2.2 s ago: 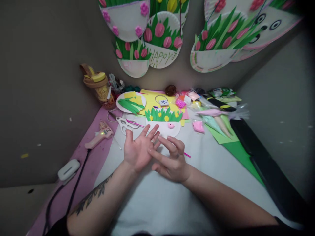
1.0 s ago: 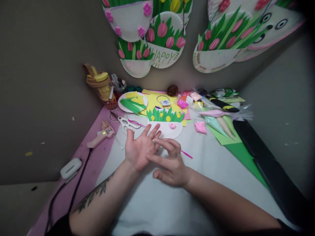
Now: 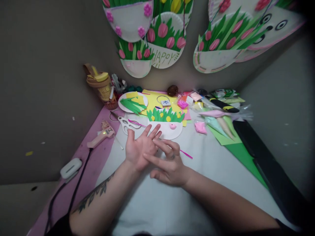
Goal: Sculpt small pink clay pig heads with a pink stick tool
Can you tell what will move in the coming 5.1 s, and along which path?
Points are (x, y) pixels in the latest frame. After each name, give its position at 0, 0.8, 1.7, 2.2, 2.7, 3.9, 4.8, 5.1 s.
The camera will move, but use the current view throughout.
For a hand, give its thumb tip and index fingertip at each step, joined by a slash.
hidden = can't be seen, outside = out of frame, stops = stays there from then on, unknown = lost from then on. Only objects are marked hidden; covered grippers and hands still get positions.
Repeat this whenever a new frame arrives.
right hand: (149, 174)/(146, 155) (148, 175)/(146, 155) (156, 167)/(151, 148) (150, 170)/(147, 154) (148, 170)/(148, 152) (147, 172)/(146, 154) (154, 153)/(152, 154) (153, 153)/(151, 154)

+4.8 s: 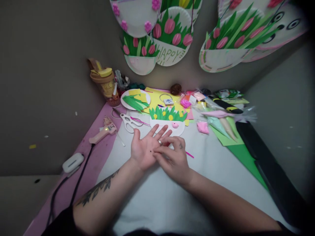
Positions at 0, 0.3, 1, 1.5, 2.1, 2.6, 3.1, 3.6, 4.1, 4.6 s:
small pink clay pig head: (175, 125) (175, 125) (175, 125) (175, 125) (177, 124) (178, 123) (193, 124) (196, 127) (207, 127) (208, 127)
left hand: (136, 126)/(158, 123) (137, 127)/(158, 125) (139, 127)/(156, 127) (142, 124)/(156, 122) (174, 125)/(176, 109) (178, 122)/(176, 105) (191, 127)/(193, 100) (195, 129)/(200, 105) (205, 132)/(212, 105) (204, 132)/(218, 104)
right hand: (157, 151)/(155, 152) (156, 151)/(153, 152) (157, 152)/(154, 153) (166, 141)/(165, 141) (201, 124)/(199, 125) (204, 123)/(201, 124) (204, 125)/(202, 127) (202, 127)/(200, 128) (211, 131)/(209, 128) (210, 131)/(208, 128)

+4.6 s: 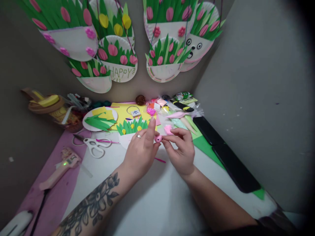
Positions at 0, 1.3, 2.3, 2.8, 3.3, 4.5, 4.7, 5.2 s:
left hand: (159, 142)/(157, 119) (158, 140)/(150, 117) (161, 143)/(149, 119) (163, 144)/(153, 121) (162, 143)/(152, 120) (162, 144)/(148, 117) stops
right hand: (165, 140)/(162, 138) (163, 141)/(160, 138) (166, 140)/(170, 132) (165, 138)/(169, 132) stops

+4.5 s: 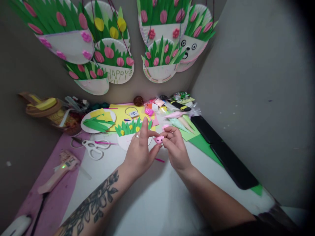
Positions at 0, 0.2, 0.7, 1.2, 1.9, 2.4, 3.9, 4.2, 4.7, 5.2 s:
small pink clay pig head: (159, 140) (160, 140) (159, 140) (160, 141) (158, 140) (159, 139) (122, 156) (124, 160) (126, 165) (125, 165)
pink stick sculpting tool: (157, 159) (157, 159) (157, 159) (157, 159) (157, 159) (157, 159) (152, 149) (154, 150) (153, 171) (150, 175)
tiny black clay eye bead: (161, 140) hidden hidden hidden hidden (162, 140) (124, 156) (127, 160) (128, 165) (127, 165)
left hand: (159, 144)/(144, 118) (160, 145)/(146, 119) (159, 144)/(146, 119) (158, 144)/(150, 122) (159, 144)/(143, 116) (159, 144)/(142, 116) (126, 159)/(97, 139) (128, 165)/(99, 143) (131, 169)/(101, 147) (131, 170)/(99, 147)
right hand: (162, 138)/(166, 131) (161, 139)/(166, 131) (160, 139)/(165, 130) (158, 140)/(164, 130) (161, 138)/(166, 129) (162, 138)/(166, 129) (150, 150)/(150, 150) (154, 148)/(157, 150) (154, 173)/(144, 167) (152, 175)/(139, 173)

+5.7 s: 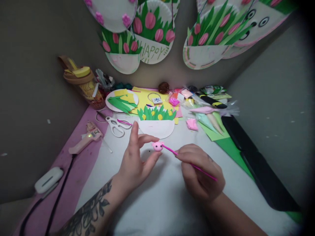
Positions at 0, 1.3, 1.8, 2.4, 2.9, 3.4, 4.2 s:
right hand: (184, 162)/(177, 158) (185, 162)/(179, 157) (181, 159)/(184, 154) (178, 159)/(180, 156) (180, 159)/(180, 156) (181, 160)/(181, 155) (185, 159)/(183, 155)

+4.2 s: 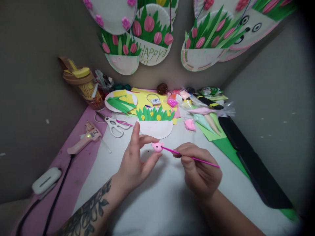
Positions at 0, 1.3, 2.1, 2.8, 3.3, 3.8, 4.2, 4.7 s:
pink stick sculpting tool: (190, 157) (186, 160) (186, 159) (185, 159) (185, 159) (195, 162) (192, 162) (194, 156)
right hand: (182, 158)/(180, 154) (177, 162)/(176, 156) (177, 161)/(176, 156) (176, 161)/(175, 155) (176, 160)/(174, 156) (185, 163)/(185, 156) (184, 162)/(183, 157) (190, 156)/(188, 155)

